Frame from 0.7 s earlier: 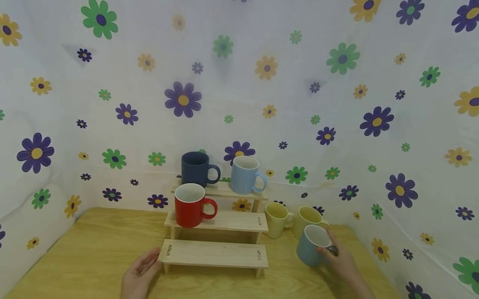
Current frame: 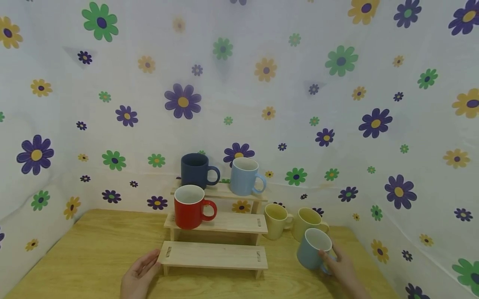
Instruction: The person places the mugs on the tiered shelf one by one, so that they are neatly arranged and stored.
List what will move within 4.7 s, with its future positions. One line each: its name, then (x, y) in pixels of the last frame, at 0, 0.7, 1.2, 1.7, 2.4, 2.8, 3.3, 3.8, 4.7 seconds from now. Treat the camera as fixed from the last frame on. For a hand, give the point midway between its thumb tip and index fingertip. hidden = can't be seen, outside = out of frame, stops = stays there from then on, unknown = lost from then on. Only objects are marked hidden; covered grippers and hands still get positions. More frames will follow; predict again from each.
light blue mug: (314, 249) (310, 249) (301, 249) (281, 236) (249, 215) (244, 210) stops
right hand: (322, 240) (317, 241) (310, 238) (292, 227) (263, 206) (258, 201) stops

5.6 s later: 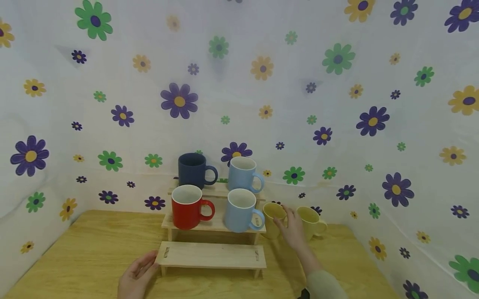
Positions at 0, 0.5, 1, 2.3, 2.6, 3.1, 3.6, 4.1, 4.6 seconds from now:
yellow mug: (273, 219) (273, 220) (273, 220) (272, 231) (272, 232) (274, 236) (278, 244) (288, 245) (264, 251)
right hand: (279, 209) (280, 210) (279, 211) (275, 223) (276, 224) (281, 224) (287, 233) (300, 236) (280, 242)

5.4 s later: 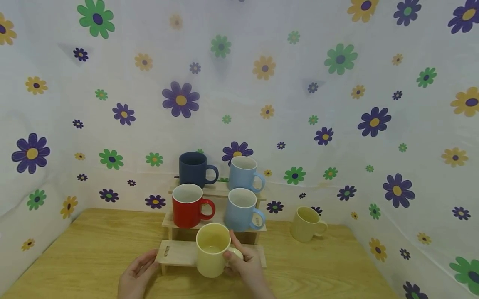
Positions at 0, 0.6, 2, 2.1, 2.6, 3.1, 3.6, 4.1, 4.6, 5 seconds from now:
yellow mug: (213, 250) (186, 246) stops
right hand: (229, 238) (204, 235) (203, 236) (205, 238) (216, 247) (238, 255) (266, 253) (287, 236) (300, 221) (306, 213)

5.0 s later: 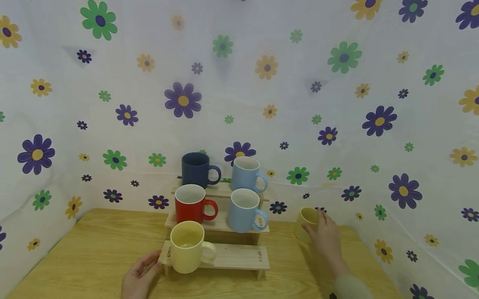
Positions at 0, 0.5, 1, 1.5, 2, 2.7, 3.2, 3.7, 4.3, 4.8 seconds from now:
yellow mug: (306, 225) (307, 225) (306, 226) (302, 228) (300, 232) (296, 239) (289, 247) stops
right hand: (310, 214) (313, 214) (311, 216) (310, 217) (309, 221) (306, 228) (299, 235) stops

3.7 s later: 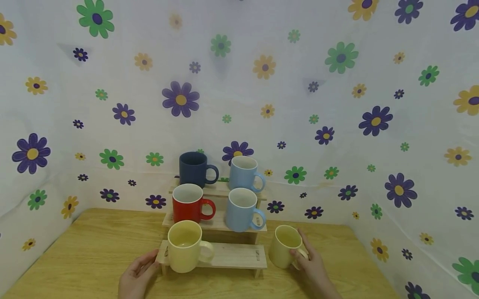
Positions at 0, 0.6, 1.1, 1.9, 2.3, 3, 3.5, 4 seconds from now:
yellow mug: (284, 247) (282, 246) (284, 246) (271, 254) (254, 257) (240, 251) stops
right hand: (295, 236) (294, 235) (295, 236) (284, 243) (268, 244) (253, 238) stops

